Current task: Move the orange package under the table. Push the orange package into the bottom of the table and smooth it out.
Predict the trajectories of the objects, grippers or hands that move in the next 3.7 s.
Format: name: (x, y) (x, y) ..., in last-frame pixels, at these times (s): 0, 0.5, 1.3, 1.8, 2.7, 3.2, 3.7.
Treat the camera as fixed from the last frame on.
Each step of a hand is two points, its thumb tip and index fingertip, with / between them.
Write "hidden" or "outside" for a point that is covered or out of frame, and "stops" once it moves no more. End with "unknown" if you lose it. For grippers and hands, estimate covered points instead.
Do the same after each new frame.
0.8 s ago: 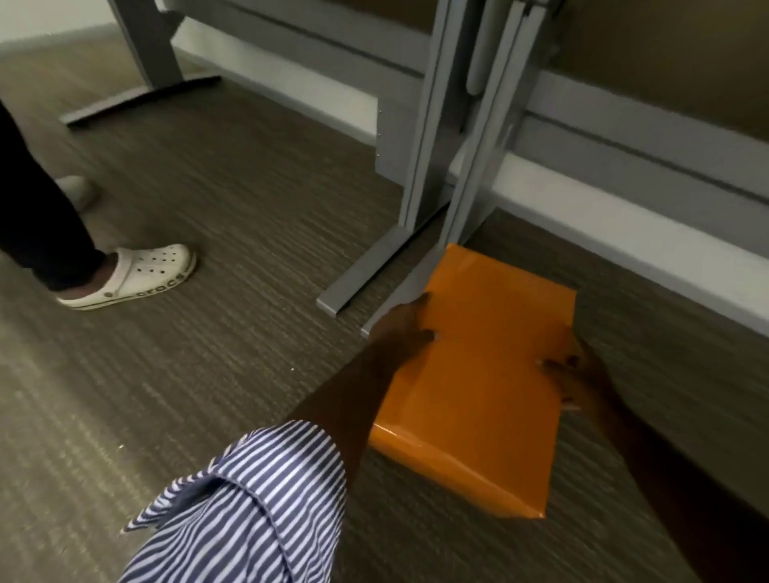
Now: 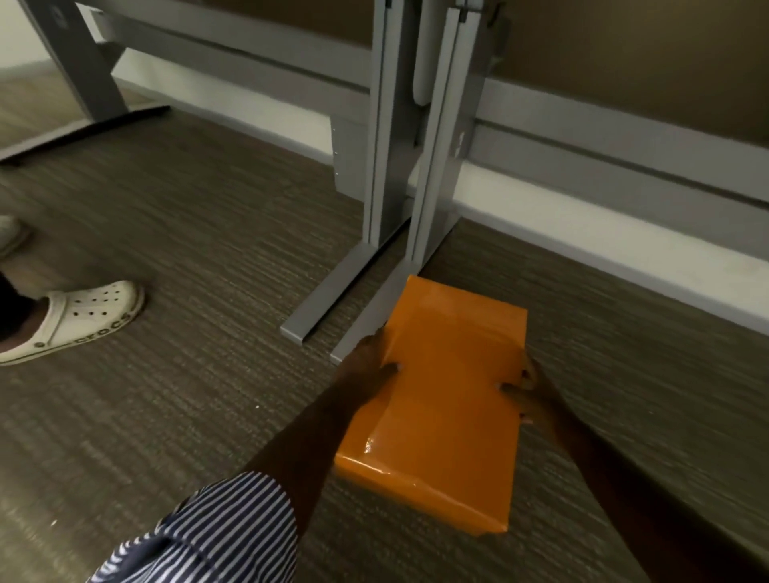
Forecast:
orange package: (445, 394) (445, 388) (459, 338) (466, 300) (471, 288) stops
left hand: (400, 363)/(380, 324) (409, 505)/(427, 420) (403, 406)/(435, 359) (421, 349)/(433, 321) (449, 333)/(442, 306) (444, 334)/(438, 308) (425, 331)/(423, 303)
right hand: (490, 382)/(517, 347) (425, 474)/(444, 422) (427, 418)/(450, 364) (436, 357)/(456, 314) (439, 339)/(456, 306) (437, 343)/(459, 303) (430, 345)/(456, 308)

